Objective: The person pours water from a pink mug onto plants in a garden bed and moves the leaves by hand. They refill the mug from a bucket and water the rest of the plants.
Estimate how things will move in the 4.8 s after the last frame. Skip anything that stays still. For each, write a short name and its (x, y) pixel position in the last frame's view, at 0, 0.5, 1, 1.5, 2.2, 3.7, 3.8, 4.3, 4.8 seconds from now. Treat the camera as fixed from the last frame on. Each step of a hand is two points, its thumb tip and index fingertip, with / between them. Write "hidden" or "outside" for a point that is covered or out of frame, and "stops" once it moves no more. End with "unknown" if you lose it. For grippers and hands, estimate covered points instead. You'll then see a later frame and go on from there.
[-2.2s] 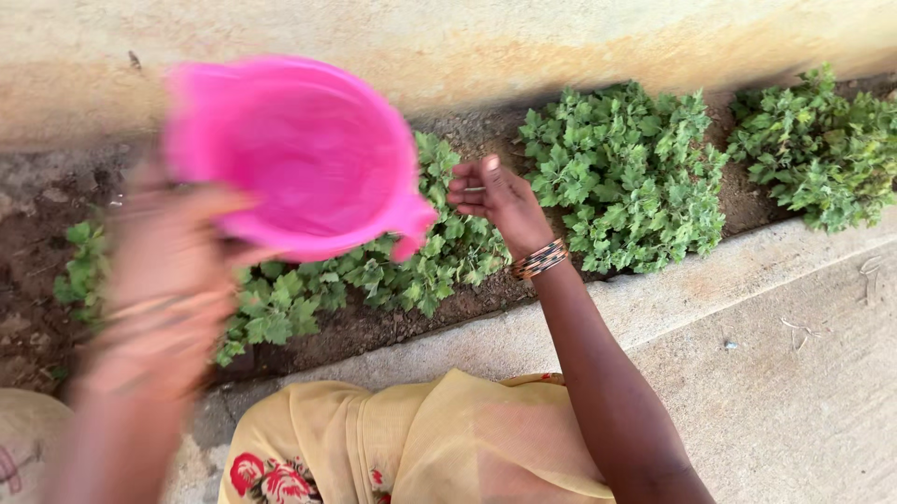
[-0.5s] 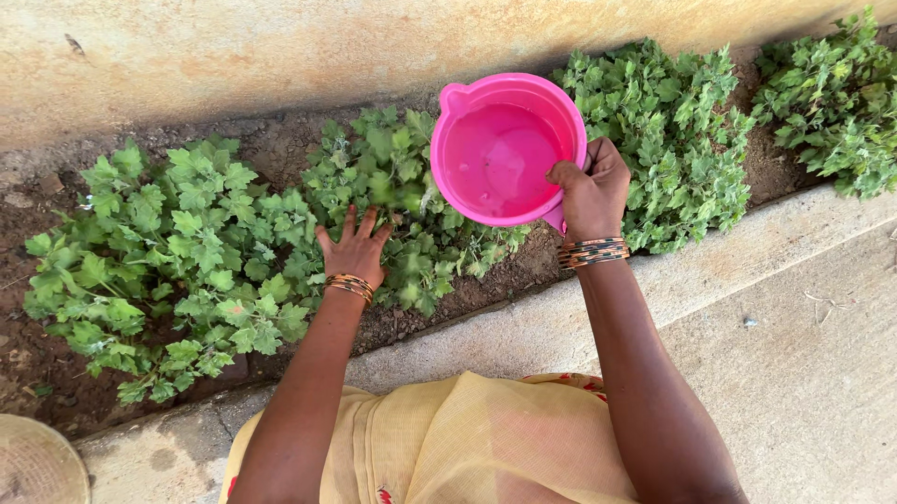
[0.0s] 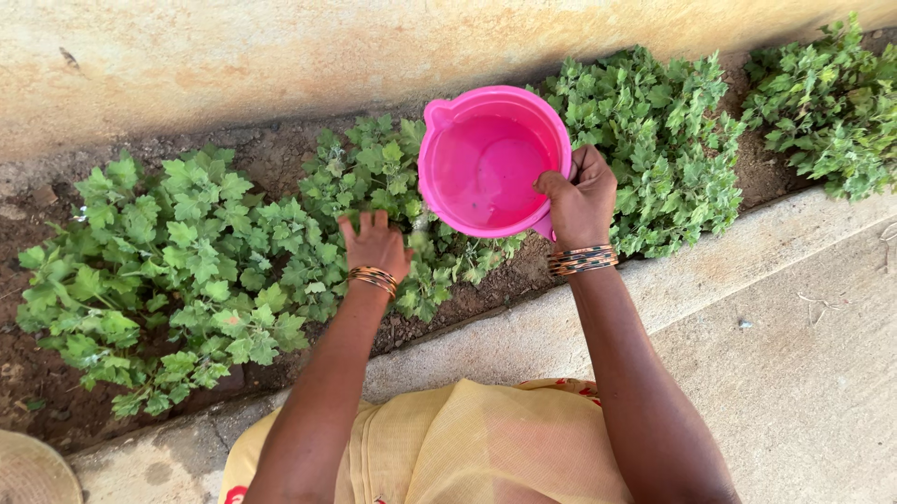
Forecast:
pink plastic mug: (495, 161) (497, 162) (491, 162) (483, 167) (464, 175) (449, 185) (449, 184) (444, 185) (432, 190)
left hand: (404, 260)/(393, 242) (394, 262)/(426, 233) (380, 275)/(405, 257) (379, 289)/(405, 270) (379, 308)/(407, 279) (405, 285)/(395, 240) (409, 278)/(403, 238) (350, 300)/(316, 266) (379, 304)/(372, 292)
right hand: (543, 178)/(565, 176) (546, 178)/(565, 176) (542, 179)/(562, 177) (537, 181)/(555, 179) (519, 186)/(535, 183) (505, 191)/(522, 189) (505, 191)/(524, 189) (499, 192)/(516, 190) (488, 196)/(505, 193)

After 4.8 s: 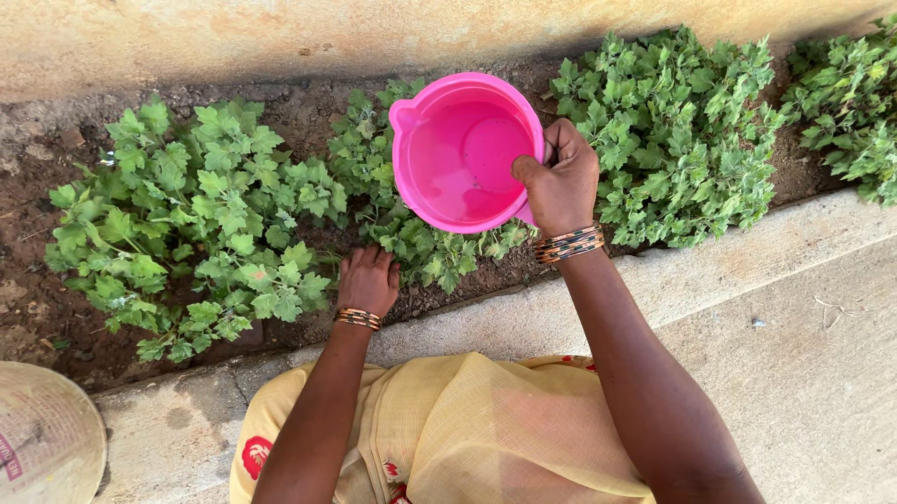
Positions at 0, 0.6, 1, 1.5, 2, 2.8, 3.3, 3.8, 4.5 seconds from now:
pink plastic mug: (468, 153) (469, 154) (470, 155) (470, 165) (473, 166) (475, 169) (512, 169) (518, 165) (496, 163)
left hand: (394, 268)/(388, 256) (397, 279)/(404, 256) (415, 272)/(426, 239) (388, 265)/(386, 225) (379, 267)/(387, 225) (407, 274)/(398, 252) (429, 264)/(422, 216) (427, 250)/(437, 239) (399, 235)/(403, 222)
right hand: (524, 165)/(543, 162) (524, 164)/(544, 162) (526, 165)/(545, 163) (525, 168)/(544, 168) (527, 166)/(547, 168) (530, 168)/(552, 170) (563, 174)/(586, 172) (574, 175)/(600, 173) (553, 163)/(576, 167)

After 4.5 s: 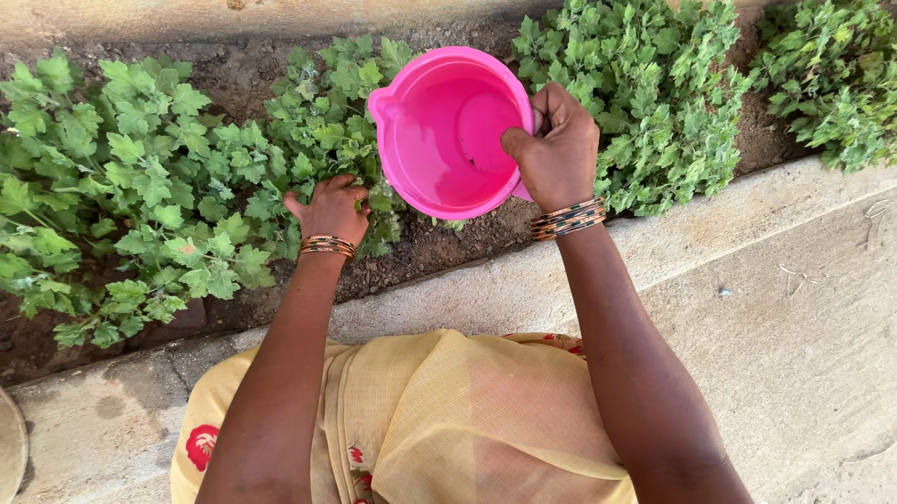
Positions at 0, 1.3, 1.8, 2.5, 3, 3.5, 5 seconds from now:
pink plastic mug: (454, 133) (456, 124) (481, 108) (498, 97) (502, 95) (497, 97) (525, 102)
left hand: (360, 214)/(364, 199) (335, 214)/(348, 211) (334, 216)/(346, 209) (338, 227)/(350, 210) (341, 227)/(351, 212) (357, 228)/(361, 214) (180, 424)/(75, 400)
right hand: (515, 133)/(537, 135) (513, 127)/(533, 127) (535, 114)/(551, 117) (553, 108)/(568, 110) (555, 108)/(571, 107) (553, 108)/(569, 109) (577, 120)/(603, 121)

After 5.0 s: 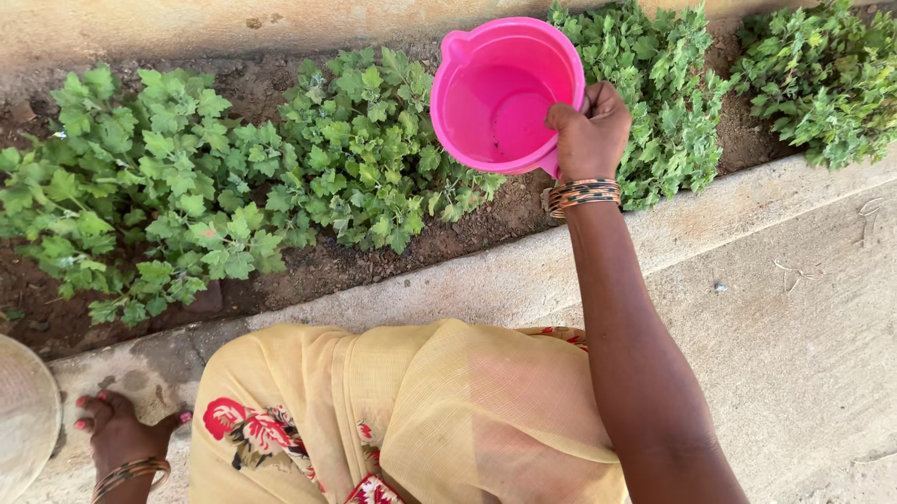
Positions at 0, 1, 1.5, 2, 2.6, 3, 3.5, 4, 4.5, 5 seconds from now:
pink plastic mug: (507, 97) (514, 126) (562, 154) (555, 158) (466, 149) (428, 111) (351, 30) (320, 98) (305, 107) (291, 109)
left hand: (193, 411)/(97, 385) (192, 400)/(89, 380) (190, 398)/(83, 371) (207, 401)/(109, 380) (187, 384)/(148, 372) (274, 151)/(271, 153) (308, 219)/(325, 156) (278, 217)/(288, 161) (251, 237)/(300, 220) (305, 252)/(302, 193)
right hand: (556, 113)/(578, 111) (564, 145)/(594, 146) (612, 179)/(646, 178) (605, 187)/(631, 179) (518, 166)/(543, 159) (475, 113)/(503, 110) (409, 53)/(423, 49) (369, 103)/(382, 113) (353, 112)/(367, 122) (341, 114)/(353, 124)

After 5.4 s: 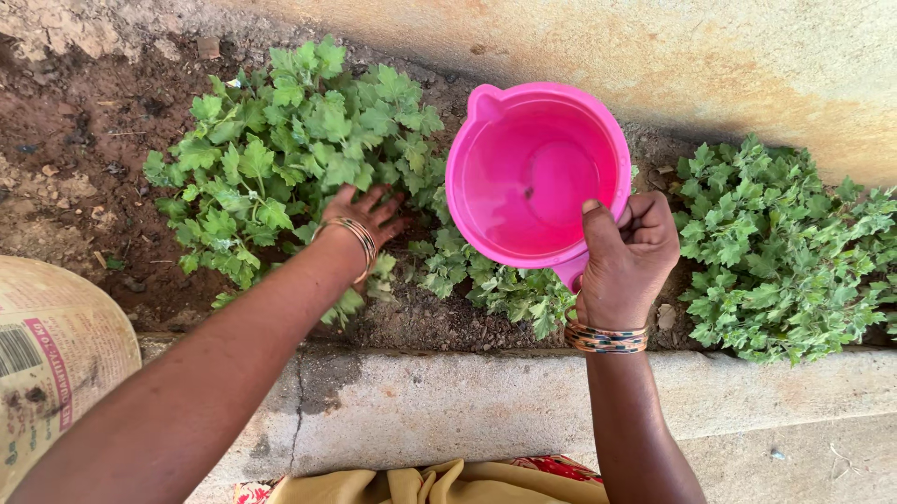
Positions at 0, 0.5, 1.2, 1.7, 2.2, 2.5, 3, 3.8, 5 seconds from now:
pink plastic mug: (538, 175) (525, 184) (513, 191) (500, 199) (489, 204) (484, 207) (481, 204) (468, 203) (501, 183)
left hand: (359, 298)/(403, 222) (351, 240)/(383, 201) (347, 239)/(387, 207) (367, 256)/(387, 233) (366, 292)/(376, 238) (330, 279)/(361, 240) (346, 299)/(385, 250) (348, 338)/(390, 267) (313, 269)/(355, 197)
right hand: (594, 203)/(616, 225) (585, 209)/(606, 234) (576, 214)/(599, 240) (563, 222)/(590, 251) (556, 229)/(581, 256) (551, 232)/(577, 258) (545, 226)/(570, 253) (533, 224)/(559, 251) (567, 212)/(581, 211)

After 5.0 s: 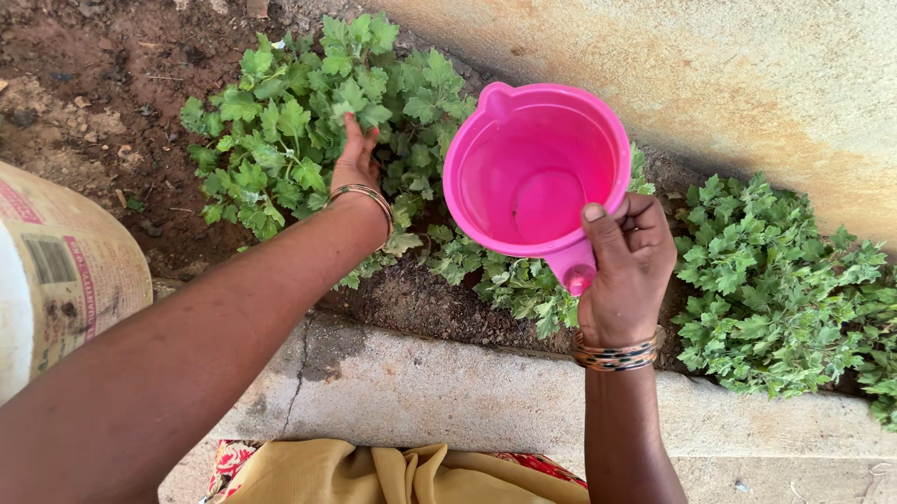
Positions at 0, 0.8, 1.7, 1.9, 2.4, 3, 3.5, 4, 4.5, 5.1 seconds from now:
pink plastic mug: (537, 172) (536, 163) (547, 152) (541, 149) (535, 145) (521, 141) (516, 125) (535, 112) (548, 105) (550, 75)
left hand: (327, 240)/(375, 176) (314, 243)/(377, 189) (382, 249)/(400, 182) (365, 264)/(398, 207) (361, 267)/(397, 223) (340, 278)/(402, 203) (375, 252)/(405, 203) (410, 192)/(446, 166) (401, 165)/(416, 121) (370, 175)/(370, 155)
right hand: (597, 206)/(609, 208) (580, 208)/(601, 208) (592, 194)/(616, 197) (586, 192)/(611, 192) (577, 192)/(600, 195) (564, 190)/(591, 194) (566, 174)/(591, 177) (582, 158)/(611, 164) (596, 148)/(622, 154) (595, 115)/(628, 125)

